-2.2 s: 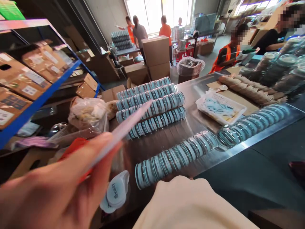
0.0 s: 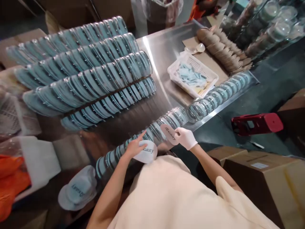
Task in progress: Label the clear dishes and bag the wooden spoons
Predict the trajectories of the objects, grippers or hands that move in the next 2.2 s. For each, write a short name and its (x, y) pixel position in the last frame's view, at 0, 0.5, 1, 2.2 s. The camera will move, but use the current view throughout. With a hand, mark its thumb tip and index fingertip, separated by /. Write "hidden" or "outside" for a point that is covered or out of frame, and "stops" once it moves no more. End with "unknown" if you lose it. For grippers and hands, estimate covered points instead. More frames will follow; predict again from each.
stack of round white printed labels: (145, 151) (144, 152) (144, 152) (136, 158)
round translucent printed label: (170, 134) (163, 130) hidden hidden
left hand: (146, 144)/(146, 135) (147, 144)/(150, 132) (147, 144)/(149, 136) (134, 148)/(136, 146)
right hand: (176, 133)/(174, 134) (168, 130)/(168, 131) (162, 133)/(160, 133) (170, 138)/(168, 137)

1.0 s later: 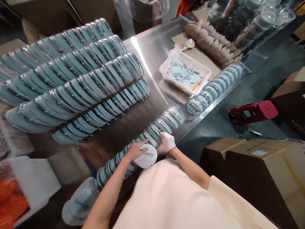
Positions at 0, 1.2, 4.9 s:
stack of round white printed labels: (145, 156) (138, 164) hidden
left hand: (147, 148)/(149, 139) (134, 154)/(136, 151) unknown
right hand: (161, 135)/(160, 135) (169, 139)/(167, 138) unknown

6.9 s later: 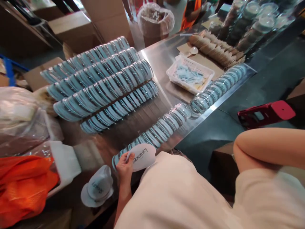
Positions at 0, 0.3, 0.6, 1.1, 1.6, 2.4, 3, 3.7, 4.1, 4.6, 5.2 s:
stack of round white printed labels: (141, 157) (155, 154) (167, 153) (134, 155) (140, 154) (142, 154) (137, 169) (133, 160) (134, 159) (134, 160) (137, 167)
left hand: (132, 152)/(131, 152) (151, 147)/(150, 150) (164, 149)/(163, 146) (131, 152)/(132, 149) (138, 150)/(139, 147) (139, 150)/(139, 148) (136, 169)/(141, 164) (131, 156)/(133, 152) (131, 156)/(133, 153) (131, 155)/(133, 151) (133, 165)/(137, 158)

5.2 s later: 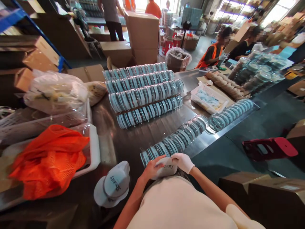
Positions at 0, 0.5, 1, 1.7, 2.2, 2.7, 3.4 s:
stack of round white printed labels: (165, 167) (163, 169) (160, 168) (157, 169) (159, 165) (150, 180) (153, 176)
round translucent printed label: hidden (172, 160) (170, 152) hidden hidden hidden hidden
left hand: (163, 164)/(165, 159) (163, 167)/(165, 167) (154, 162)/(157, 163) (154, 163)/(156, 163) (155, 161)/(156, 164) (153, 172)/(156, 168) (156, 165)/(157, 165)
right hand: (174, 159)/(171, 160) (179, 152)/(178, 154) (171, 147)/(173, 151) (165, 154)/(164, 153) unknown

